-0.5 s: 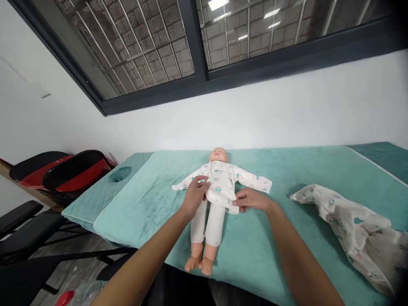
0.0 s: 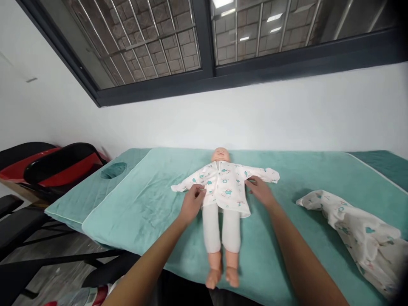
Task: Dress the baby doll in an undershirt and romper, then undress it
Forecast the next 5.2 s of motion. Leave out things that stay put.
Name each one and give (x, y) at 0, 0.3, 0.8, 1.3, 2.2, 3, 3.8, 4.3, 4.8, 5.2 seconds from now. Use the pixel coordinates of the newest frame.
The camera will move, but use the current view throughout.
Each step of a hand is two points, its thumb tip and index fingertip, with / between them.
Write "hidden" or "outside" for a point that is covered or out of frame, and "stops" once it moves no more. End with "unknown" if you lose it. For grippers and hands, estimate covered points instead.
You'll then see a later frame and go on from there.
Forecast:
white patterned baby romper pants: (360, 234) (360, 234) (360, 234) (360, 234) (361, 230) hidden hidden outside (206, 282) outside
left hand: (206, 190)/(206, 191) (186, 190)/(184, 183) (171, 186)/(173, 178) (178, 188)/(182, 183) (207, 213)/(209, 212) unknown
right hand: (246, 181)/(245, 180) (242, 183)/(246, 191) (239, 185)/(246, 194) (243, 183)/(246, 185) (368, 270)/(381, 276) unknown

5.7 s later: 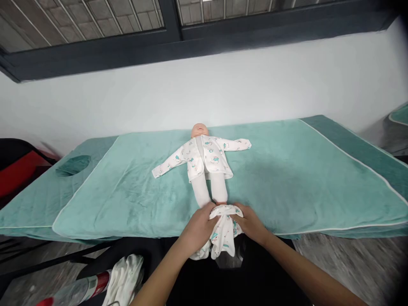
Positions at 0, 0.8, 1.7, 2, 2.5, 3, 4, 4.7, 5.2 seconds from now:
white patterned baby romper pants: (222, 231) (216, 198) (208, 189) (207, 190) (207, 187) (205, 193) (211, 217) (203, 204) (206, 207)
left hand: (221, 215)/(223, 215) (214, 167)/(213, 166) (200, 161)/(200, 155) (201, 169)/(202, 167) (203, 161)/(203, 161) (197, 158)/(202, 162) (198, 228)/(193, 226) (185, 179)/(182, 189) (199, 170)/(196, 163)
right hand: (229, 213)/(231, 217) (227, 169)/(224, 172) (205, 167)/(205, 169) (214, 163)/(211, 161) (212, 161)/(205, 159) (211, 180)/(202, 176) (207, 195)/(202, 192) (216, 179)/(205, 178) (207, 159)/(214, 158)

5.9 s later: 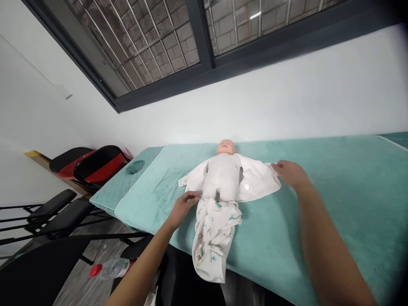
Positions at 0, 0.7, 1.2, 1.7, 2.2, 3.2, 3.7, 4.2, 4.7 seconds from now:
white patterned baby romper pants: (214, 235) (210, 221) (214, 225) (220, 217) (219, 221) (217, 215) (223, 202) (221, 195) (221, 197)
left hand: (198, 198)/(197, 196) (207, 181)/(206, 182) (202, 189)/(203, 191) (198, 186)/(201, 189) (201, 187)/(205, 188) (206, 173)/(204, 173) (211, 165)/(211, 162) (207, 170)/(209, 172) (205, 178)/(207, 177)
right hand: (272, 164)/(277, 172) (228, 194)/(232, 196) (231, 204)/(235, 205) (234, 170)/(237, 170) (232, 175)/(235, 175) (230, 173)/(232, 174) (233, 160)/(235, 161) (232, 162)/(238, 166) (237, 178)/(236, 177)

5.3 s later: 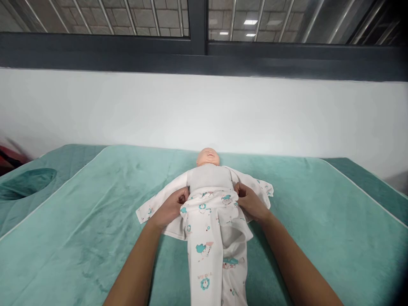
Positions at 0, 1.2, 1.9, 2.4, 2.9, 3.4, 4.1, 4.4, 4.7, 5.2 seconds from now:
white patterned baby romper pants: (215, 242) (214, 250) (217, 242) (215, 239) (218, 237) (216, 238) (221, 236) stops
left hand: (190, 208)/(184, 203) (196, 202)/(191, 202) (187, 192)/(189, 191) (193, 206)/(201, 197) (191, 198)/(192, 193) (187, 206)/(193, 198) (201, 208)/(204, 200) (202, 210)/(205, 205) (199, 206)/(204, 200) (203, 202)/(206, 195)
right hand: (232, 200)/(239, 196) (229, 200)/(233, 199) (228, 182)/(229, 185) (229, 200)/(229, 195) (227, 192)/(233, 189) (228, 189)/(230, 185) (227, 192)/(223, 190) (227, 194)/(224, 194) (230, 203)/(226, 198) (225, 197)/(224, 192)

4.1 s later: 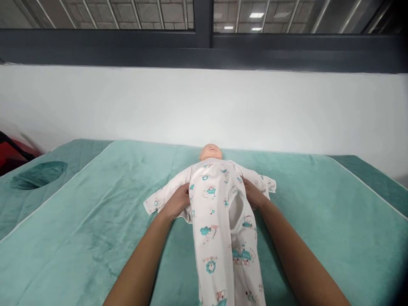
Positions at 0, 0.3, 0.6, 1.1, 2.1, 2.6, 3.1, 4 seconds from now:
white patterned baby romper pants: (223, 228) (225, 228) (221, 226) (224, 226) (224, 229) (223, 228) (217, 225) (213, 230)
left hand: (204, 200)/(207, 193) (205, 202)/(208, 198) (202, 198)/(207, 193) (206, 194)/(209, 188) (200, 202)/(205, 203) (200, 204)/(204, 205) (200, 193)/(202, 186) (196, 183)/(193, 188)
right hand: (230, 186)/(226, 184) (229, 188)/(226, 188) (232, 196)/(228, 192) (228, 190)/(227, 186) (231, 199)/(227, 198) (229, 196)/(224, 193) (226, 191)/(224, 188) (224, 188)/(225, 188)

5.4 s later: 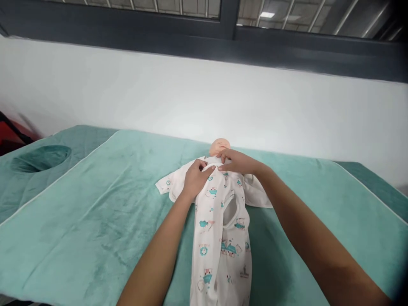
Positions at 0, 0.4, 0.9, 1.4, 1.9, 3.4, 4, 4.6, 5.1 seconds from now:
white patterned baby romper pants: (221, 229) (222, 231) (221, 228) (221, 237) (228, 238) (219, 242) (219, 240) (228, 230) (228, 230)
left hand: (213, 166)/(207, 169) (203, 164)/(202, 165) (201, 167)/(205, 165) (202, 213)/(202, 204) outside (207, 205)/(205, 211) (193, 205)/(193, 203) (205, 215)/(212, 205) (209, 217)/(212, 203)
right hand: (219, 166)/(223, 163) (209, 160)/(212, 160) (229, 159)/(227, 160) (236, 294)/(242, 280) outside (210, 170)/(215, 166) (218, 161)/(216, 159) (244, 206)/(238, 202) (256, 222)/(251, 227)

